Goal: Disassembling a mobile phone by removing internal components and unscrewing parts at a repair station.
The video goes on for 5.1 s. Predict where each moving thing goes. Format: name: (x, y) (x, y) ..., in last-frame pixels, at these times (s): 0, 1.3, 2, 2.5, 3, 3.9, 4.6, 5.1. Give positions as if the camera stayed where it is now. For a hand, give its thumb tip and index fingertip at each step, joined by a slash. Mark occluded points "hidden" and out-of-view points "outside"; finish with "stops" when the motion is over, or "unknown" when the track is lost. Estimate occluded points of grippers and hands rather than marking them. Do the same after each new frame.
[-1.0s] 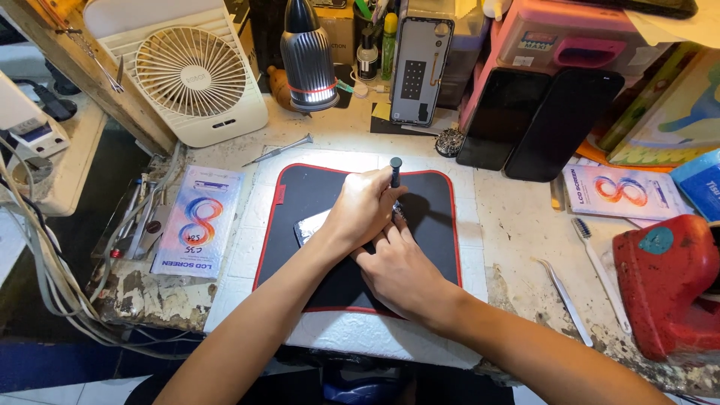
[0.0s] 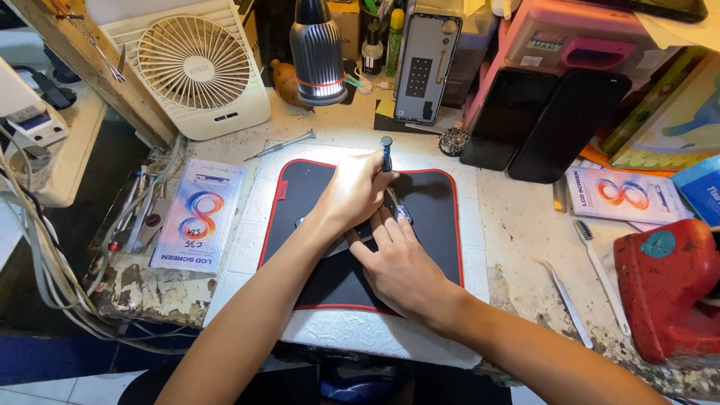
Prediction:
blue precision screwdriver: (387, 165) (291, 195) (281, 200) (266, 202) (228, 195) (255, 198) (308, 207) (304, 211)
opened phone with exposed internals: (354, 227) (352, 226) (352, 226) (350, 227) (342, 230) (370, 243) stops
left hand: (391, 173)/(383, 181) (300, 205)/(293, 211) (293, 207)/(286, 219) (281, 206)/(279, 215) (242, 194)/(248, 201) (280, 200)/(282, 213) (323, 214)/(317, 222) (317, 217)/(315, 227)
right hand: (361, 261)/(355, 245) (364, 259)/(347, 238) (363, 261)/(347, 238) (362, 256)/(348, 237) (345, 258)/(323, 230) (356, 264)/(367, 246) (354, 264)/(360, 241) (353, 264)/(358, 242)

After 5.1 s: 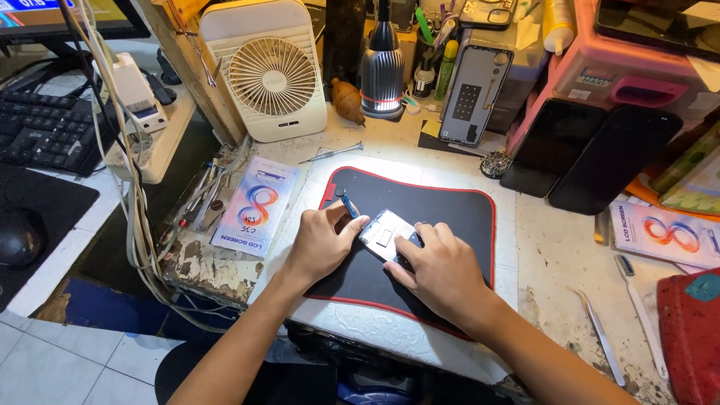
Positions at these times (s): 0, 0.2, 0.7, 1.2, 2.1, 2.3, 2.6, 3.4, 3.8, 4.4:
blue precision screwdriver: (351, 209) (352, 209) (354, 208) (377, 191) (368, 199) (375, 193) (377, 188) (361, 202) (356, 205) (324, 180)
left hand: (362, 216)/(359, 225) (363, 218)/(358, 224) (366, 216)/(358, 225) (383, 200)/(375, 204) (375, 211)/(366, 216) (381, 203)/(376, 206) (382, 199)/(375, 202) (371, 215)/(358, 218) (369, 218)/(356, 220) (344, 188)/(343, 201)
right hand: (390, 264)/(396, 245) (389, 263)/(397, 244) (390, 264)/(396, 245) (390, 264)/(395, 245) (391, 265)/(397, 245) (390, 266)/(396, 247) (389, 268)/(403, 253) (388, 269)/(400, 252) (388, 268)/(400, 252) (389, 260)/(413, 241)

